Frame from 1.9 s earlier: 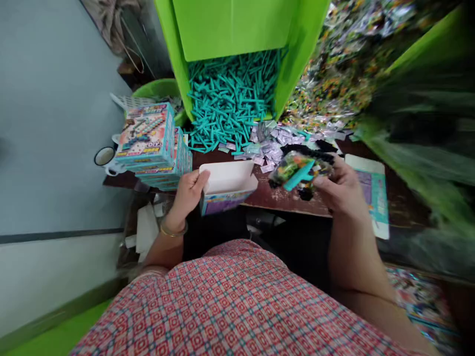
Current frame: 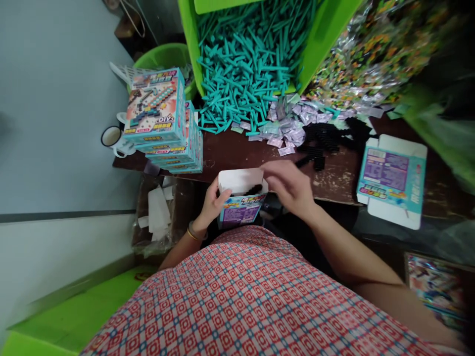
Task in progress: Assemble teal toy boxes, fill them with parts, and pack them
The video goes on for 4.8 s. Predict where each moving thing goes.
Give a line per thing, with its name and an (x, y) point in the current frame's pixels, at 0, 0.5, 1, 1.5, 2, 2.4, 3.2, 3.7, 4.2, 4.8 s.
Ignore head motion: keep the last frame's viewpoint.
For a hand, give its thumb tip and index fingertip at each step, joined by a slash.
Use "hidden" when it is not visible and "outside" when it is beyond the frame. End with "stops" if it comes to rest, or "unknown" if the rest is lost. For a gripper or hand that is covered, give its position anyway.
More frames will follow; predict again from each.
teal toy box: (241, 199) (242, 207) (242, 207) (244, 202) (96, 57) (145, 93) (139, 91) stops
teal toy box: (392, 180) (392, 180) (392, 180) (392, 180) (392, 180) (392, 180) (442, 160) (264, 164) (262, 175) (305, 178)
teal toy box: hidden hidden hidden hidden hidden hidden hidden (217, 178) (217, 178) (238, 163)
left hand: (232, 189)/(232, 176) (232, 189)/(238, 181) (222, 190)/(229, 181) (242, 212)/(232, 195) (138, 131)/(109, 108) (165, 132)/(144, 108) (285, 198)/(285, 197) (250, 162)/(245, 160) (254, 169)/(244, 160) (245, 180)/(245, 167)
right hand: (261, 181)/(252, 171) (253, 188)/(243, 184) (247, 186)/(238, 183) (256, 192)/(247, 184) (288, 177)/(280, 171) (322, 183)/(322, 172) (441, 202)/(440, 182) (259, 200)/(261, 182) (264, 186)/(271, 163) (308, 183)/(310, 177)

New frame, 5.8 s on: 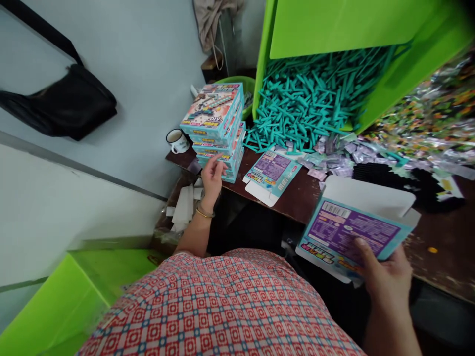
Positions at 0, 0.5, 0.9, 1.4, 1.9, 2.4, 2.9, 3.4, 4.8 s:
teal toy box: (355, 230) (304, 215) (280, 216) (272, 218) (274, 218) (271, 215) (276, 182) (269, 185) (302, 185)
small lilac packet: hidden hidden hidden hidden hidden hidden (333, 178) (319, 214) hidden
left hand: (221, 161)/(223, 156) (290, 202)/(272, 162) (263, 191)/(271, 188) (264, 189)/(271, 184) (258, 191)/(262, 191) (253, 186)/(257, 190) (283, 218)/(292, 200) (253, 205)/(264, 199) (295, 210)/(311, 205)
right hand: (353, 239)/(366, 235) (309, 223)/(307, 216) (301, 213)/(290, 216) (285, 194)/(280, 190) (282, 205)/(271, 194) (284, 208)/(284, 190) (311, 186)/(314, 175) (312, 224)/(308, 213) (391, 170)/(386, 163)

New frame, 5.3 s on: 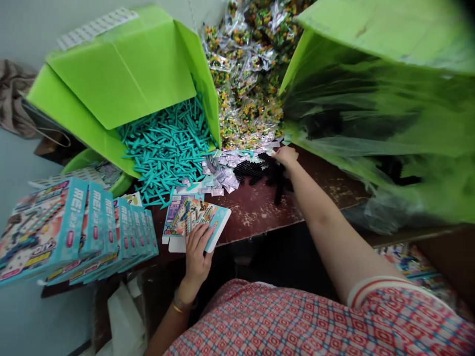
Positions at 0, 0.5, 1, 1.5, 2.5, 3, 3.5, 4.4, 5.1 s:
teal toy box: (202, 221) (205, 221) (206, 221) (203, 222) (200, 231) (214, 232) (187, 243) (187, 226) (181, 225)
black plastic strips: hidden hidden hidden hidden (254, 207) (254, 207) (254, 207) (247, 217) (217, 212)
white instruction card: hidden (271, 158) (284, 163) (270, 158) (283, 209) (286, 219) hidden hidden hidden
white instruction card: hidden hidden (308, 165) (304, 175) stops
left hand: (210, 243)/(213, 229) (214, 245)/(218, 231) (214, 244)/(218, 230) (210, 245)/(214, 232) (199, 252)/(204, 237) (187, 242)/(194, 233) (174, 280)/(184, 257) (234, 243)/(234, 225) (226, 216)/(224, 223)

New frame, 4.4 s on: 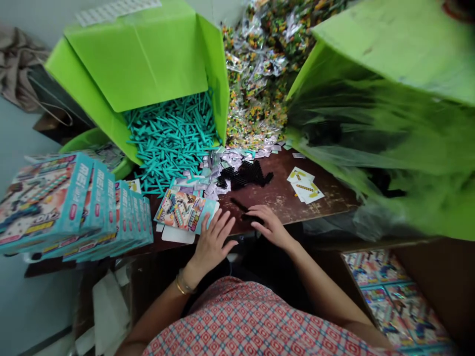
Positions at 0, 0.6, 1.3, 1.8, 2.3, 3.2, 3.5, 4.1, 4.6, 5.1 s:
teal toy box: (186, 213) (181, 211) (181, 211) (181, 211) (181, 211) (191, 212) (220, 263) (221, 269) (214, 261) (217, 267)
bag of colorful parts: hidden hidden (190, 189) (176, 206) (196, 202) (276, 198) (221, 220) (203, 237) hidden hidden
black plastic strips: (245, 211) (217, 202) (203, 204) (190, 217) (212, 196) (242, 214) hidden hidden hidden hidden
teal plastic tool: hidden hidden hidden (198, 138) (198, 207) (271, 212) (214, 237) hidden hidden hidden
left hand: (231, 233)/(232, 216) (226, 206)/(223, 214) (198, 187)/(202, 190) (184, 207)/(183, 205) (208, 205)/(208, 208) (173, 223)/(183, 205) (195, 233)/(198, 232) (190, 237)/(194, 238) (182, 239)/(194, 232) (197, 252)/(200, 243)
right hand: (250, 225)/(243, 215) (265, 131)/(266, 136) (206, 197)/(202, 193) (193, 151)/(192, 154) (203, 204)/(201, 185) (273, 200)/(269, 181) (219, 232)/(208, 210) (199, 252)/(191, 239) (220, 231)/(209, 217) (216, 239)/(209, 233)

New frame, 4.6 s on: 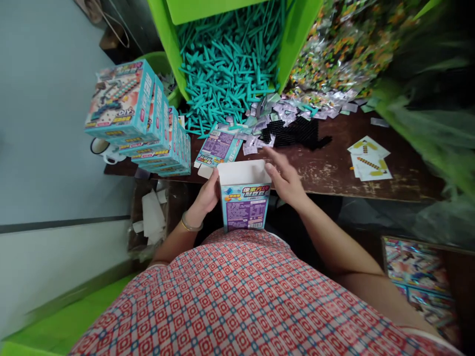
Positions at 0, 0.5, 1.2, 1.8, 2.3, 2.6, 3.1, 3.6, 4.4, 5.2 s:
teal toy box: (244, 197) (245, 203) (242, 209) (175, 133) (93, 98) stops
teal toy box: (218, 150) (218, 150) (218, 150) (218, 150) (218, 163) (240, 152) (244, 171) (244, 170) (235, 194) (234, 204)
left hand: (221, 169)/(230, 170) (231, 184)/(235, 180) (222, 192)/(228, 189) (161, 188)/(127, 168) (124, 124)/(103, 106) (6, 132)/outside (233, 164)/(229, 159) (236, 166)/(219, 151) (219, 179)/(214, 161) (216, 187)/(219, 186)
right hand: (262, 168)/(250, 157) (252, 179)/(245, 174) (243, 193)/(233, 188) (242, 160)/(236, 148) (232, 185)/(222, 181) (259, 163)/(252, 160) (274, 172)/(279, 149) (253, 173)/(254, 158) (245, 165)/(241, 164) (241, 190)/(231, 182)

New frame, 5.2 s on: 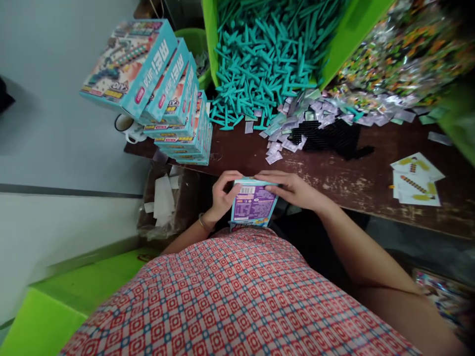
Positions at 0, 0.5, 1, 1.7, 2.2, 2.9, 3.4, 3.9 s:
teal toy box: (254, 203) (243, 180) (238, 167) (261, 161) (266, 160) (274, 157) (265, 152) (259, 151)
small lilac packet: hidden (277, 157) (272, 158) (304, 188) hidden hidden hidden hidden
white instruction card: (417, 188) (417, 188) (417, 188) (417, 188) (419, 181) (361, 165) (281, 147) hidden
left hand: (238, 182)/(240, 181) (215, 160)/(217, 157) (254, 200)/(258, 178) (252, 156)/(249, 162) unknown
right hand: (264, 189)/(253, 179) (263, 196)/(260, 166) (277, 160)/(268, 157) (295, 186)/(285, 176) (422, 175)/(447, 179) (398, 158)/(379, 158) (288, 158)/(278, 160) (271, 158)/(268, 156)

